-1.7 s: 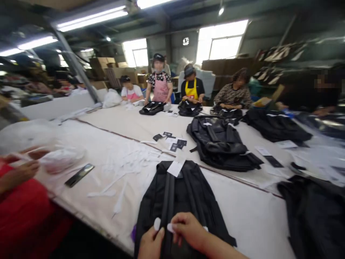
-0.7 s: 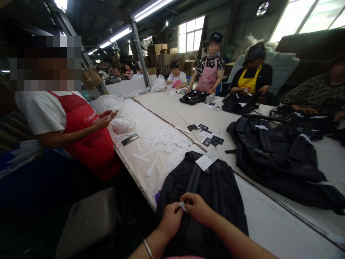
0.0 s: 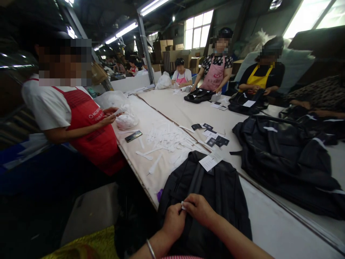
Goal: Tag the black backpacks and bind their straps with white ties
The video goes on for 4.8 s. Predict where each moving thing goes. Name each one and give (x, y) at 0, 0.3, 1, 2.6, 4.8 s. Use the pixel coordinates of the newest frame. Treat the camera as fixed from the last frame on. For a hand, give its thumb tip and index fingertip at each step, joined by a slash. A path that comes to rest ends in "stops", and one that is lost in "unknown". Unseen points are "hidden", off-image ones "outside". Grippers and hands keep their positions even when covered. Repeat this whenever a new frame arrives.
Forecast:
black backpack: (205, 204) (205, 204) (205, 204) (207, 214) (205, 212)
white strap tie: (183, 206) (186, 209) (195, 204) (196, 205) (192, 213)
left hand: (186, 208)/(189, 213) (186, 211)/(190, 213) (192, 209)/(195, 211) (188, 194)/(185, 202) (177, 182)/(177, 172)
right hand: (185, 204)/(183, 208) (183, 202)/(182, 205) (190, 208)/(192, 213) (190, 209)/(187, 221) (246, 220)/(243, 223)

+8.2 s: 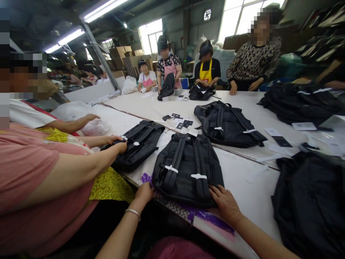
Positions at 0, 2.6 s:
black backpack: (188, 169) outside
white strap tie: (171, 169) outside
left hand: (153, 185)/(153, 185) (277, 144)/(256, 139)
right hand: (211, 202)/(208, 189) outside

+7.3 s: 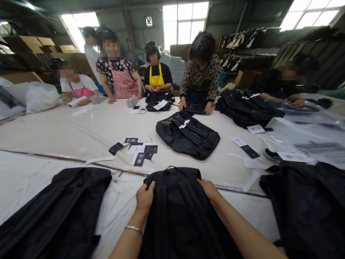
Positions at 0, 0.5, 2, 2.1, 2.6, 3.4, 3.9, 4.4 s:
black backpack: (181, 219) (184, 219) (178, 204) (179, 201) (178, 194) (178, 194) hidden hidden
black backpack: (181, 219) (184, 219) (179, 203) (180, 201) (178, 196) stops
black and white hang tag set: hidden hidden hidden hidden hidden hidden (130, 143) (138, 149)
left hand: (153, 181)/(153, 188) (156, 179)/(154, 185) (174, 178)/(169, 169) (174, 178)/(169, 169) (145, 161)/(145, 162) (130, 138)/(127, 143) (127, 140)/(125, 143) (135, 135)/(133, 139)
right hand: (197, 179)/(196, 186) (208, 179)/(206, 185) (185, 180)/(188, 167) (185, 180)/(188, 168) (202, 181)/(202, 173) stops

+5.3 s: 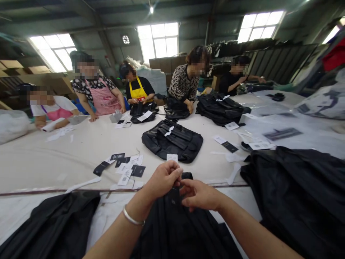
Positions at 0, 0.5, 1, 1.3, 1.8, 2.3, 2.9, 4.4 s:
black and white hang tag set: (172, 161) (183, 179) (197, 203) (195, 241) (193, 239) (185, 222) (177, 213) (178, 214)

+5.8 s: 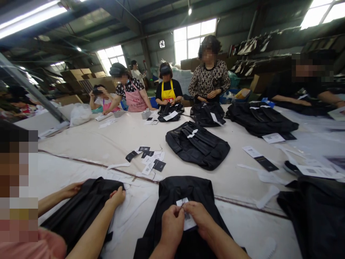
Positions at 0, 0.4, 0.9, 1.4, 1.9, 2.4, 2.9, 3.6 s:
black and white hang tag set: (185, 214) (188, 214) (192, 213) (197, 200) (186, 204) (183, 198) (179, 187) (182, 153)
left hand: (182, 209)/(184, 213) (184, 209)/(186, 215) (189, 202)/(185, 211) unknown
right hand: (183, 207)/(182, 209) (186, 206)/(183, 207) (190, 210)/(188, 212) (195, 199)/(192, 196) (192, 200)/(187, 194) (189, 206)/(182, 199) (198, 195)/(197, 185) (182, 166)/(179, 166)

